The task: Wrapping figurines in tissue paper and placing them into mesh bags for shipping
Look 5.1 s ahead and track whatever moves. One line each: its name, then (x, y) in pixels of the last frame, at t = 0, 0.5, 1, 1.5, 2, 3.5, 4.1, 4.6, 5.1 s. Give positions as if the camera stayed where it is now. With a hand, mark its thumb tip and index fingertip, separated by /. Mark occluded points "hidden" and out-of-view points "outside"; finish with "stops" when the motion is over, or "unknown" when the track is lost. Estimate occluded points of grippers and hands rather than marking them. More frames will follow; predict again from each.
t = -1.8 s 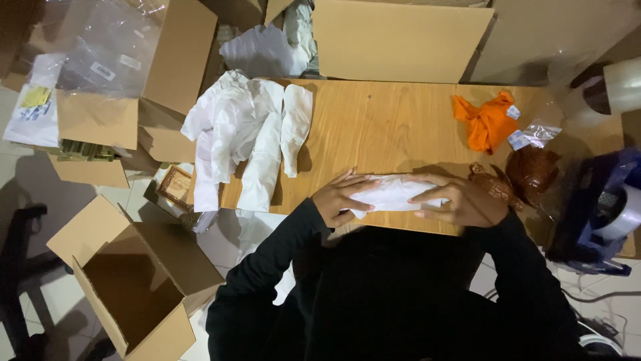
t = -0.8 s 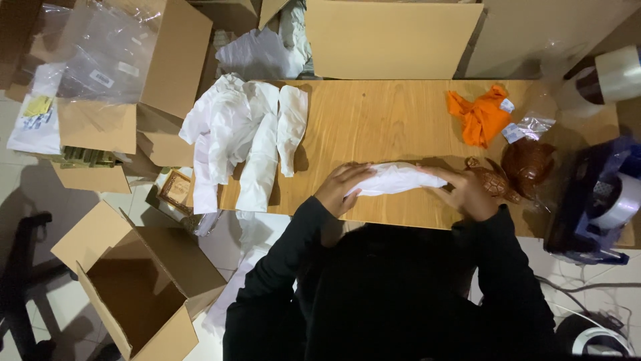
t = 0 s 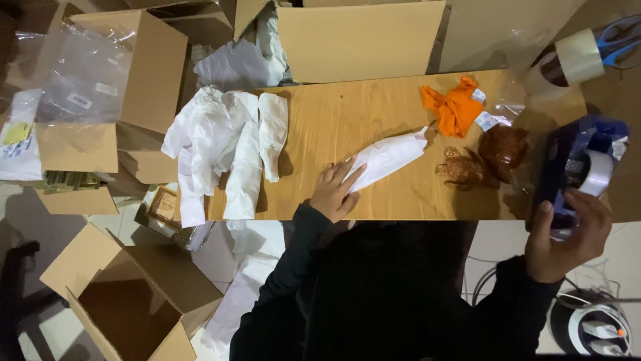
left hand: (357, 193)/(364, 166) (355, 189)/(368, 164) (363, 187)/(372, 165) stops
right hand: (551, 200)/(566, 198) (611, 203)/(606, 209) (594, 210)/(581, 215) (614, 220)/(598, 233) (593, 236)/(584, 251) (591, 232)/(569, 249) (592, 230)/(577, 252) (590, 231)/(575, 250) (585, 235)/(572, 251)

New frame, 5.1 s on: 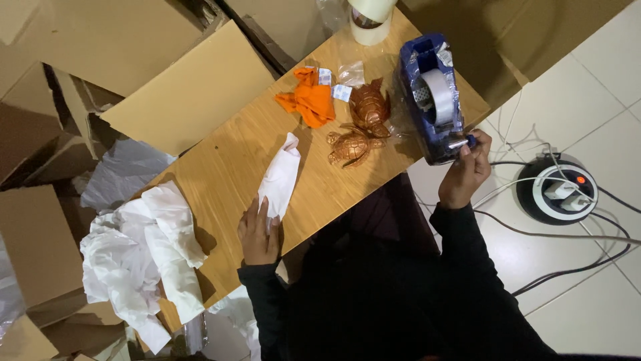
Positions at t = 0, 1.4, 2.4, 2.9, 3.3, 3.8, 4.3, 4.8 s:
right hand: (465, 147)/(466, 165) (464, 145)/(462, 156) (464, 149)/(463, 164) (462, 148)/(465, 167) (460, 149)/(464, 150) (468, 172)/(462, 178) (304, 192)/(327, 145) (283, 183)/(306, 139)

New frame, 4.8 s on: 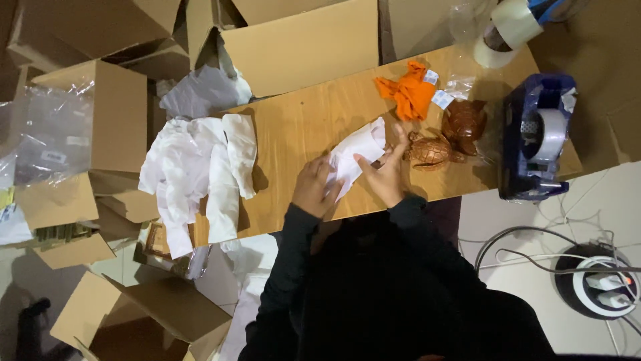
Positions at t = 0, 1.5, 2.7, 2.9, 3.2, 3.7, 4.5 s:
figurine wrapped in white tissue paper: (355, 155) (358, 161) (355, 186) (353, 189) (355, 195) (361, 201) (364, 202)
small strip of clear tape: hidden hidden (374, 151) (356, 158) (361, 164) hidden hidden
left hand: (344, 182)/(337, 170) (368, 169)/(363, 133) (348, 162)/(347, 140) (350, 165)/(353, 146) (364, 169)/(373, 152) (374, 175)/(384, 160) (375, 188)/(366, 148)
right hand: (357, 157)/(398, 126) (402, 125)/(428, 102) (379, 155)/(367, 154) (360, 170)/(356, 178) (361, 170)/(369, 176) (362, 171)/(373, 164) (363, 171)/(369, 166)

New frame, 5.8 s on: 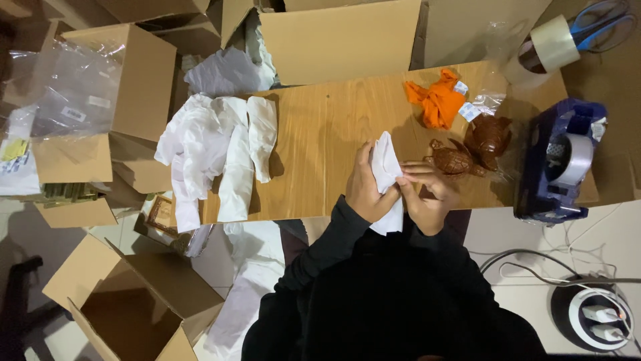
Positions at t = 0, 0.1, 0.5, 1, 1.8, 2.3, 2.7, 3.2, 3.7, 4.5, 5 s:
figurine wrapped in white tissue paper: (387, 183) (385, 181) (367, 161) (362, 142) (335, 151) (328, 154) (327, 154) (344, 160) stops
left hand: (396, 184)/(369, 142) (399, 182)/(367, 139) (380, 149)/(339, 125) (383, 162)/(360, 140) (379, 163)/(341, 141) (365, 162)/(338, 137) (364, 164)/(334, 137) (382, 173)/(373, 149) (377, 159)/(360, 150) (388, 162)/(365, 152) (386, 158)/(364, 146)
right hand: (398, 173)/(403, 169) (399, 176)/(409, 166) (365, 206)/(378, 158) (379, 181)/(390, 162) (375, 182)/(381, 177) (374, 184)/(382, 178) (376, 184)/(377, 183) (390, 179)/(377, 183) (438, 191)/(444, 183) (583, 195)/(581, 202) (600, 209)/(597, 204)

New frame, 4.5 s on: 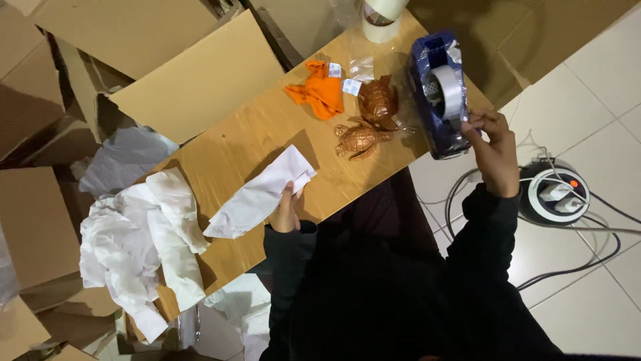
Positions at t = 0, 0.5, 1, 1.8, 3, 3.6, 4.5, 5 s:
right hand: (464, 123)/(468, 129) (480, 131)/(476, 128) (473, 143)/(479, 158) (471, 139)/(473, 155) (467, 141)/(471, 156) (469, 137)/(470, 154) (464, 139)/(471, 155) (460, 142)/(468, 156)

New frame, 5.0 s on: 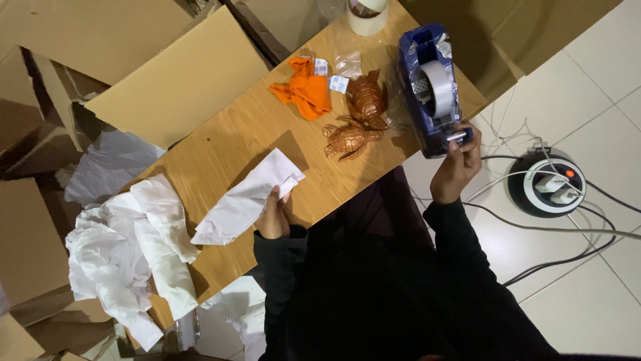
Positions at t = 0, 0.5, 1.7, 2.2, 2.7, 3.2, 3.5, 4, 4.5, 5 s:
figurine wrapped in white tissue paper: (247, 200) (247, 200) (248, 202) (247, 205) (247, 204) (253, 210) (248, 214) (253, 211) (246, 212) (243, 213)
left hand: (275, 183)/(260, 177) (277, 186)/(264, 181) (278, 186)/(259, 182) (282, 184)/(265, 178) (281, 188)/(265, 180) (283, 182)/(263, 184) (273, 191)/(256, 194) (267, 190)/(252, 191) (270, 189)/(260, 186) (260, 191)/(259, 183)
right hand: (452, 142)/(460, 156) (451, 140)/(458, 157) (293, 204)/(301, 204) (278, 198)/(281, 196) (277, 194)/(282, 189) (282, 193)/(292, 187) (259, 198)/(279, 187) (282, 189)/(295, 182) (280, 199)/(280, 187) (277, 189)/(279, 184)

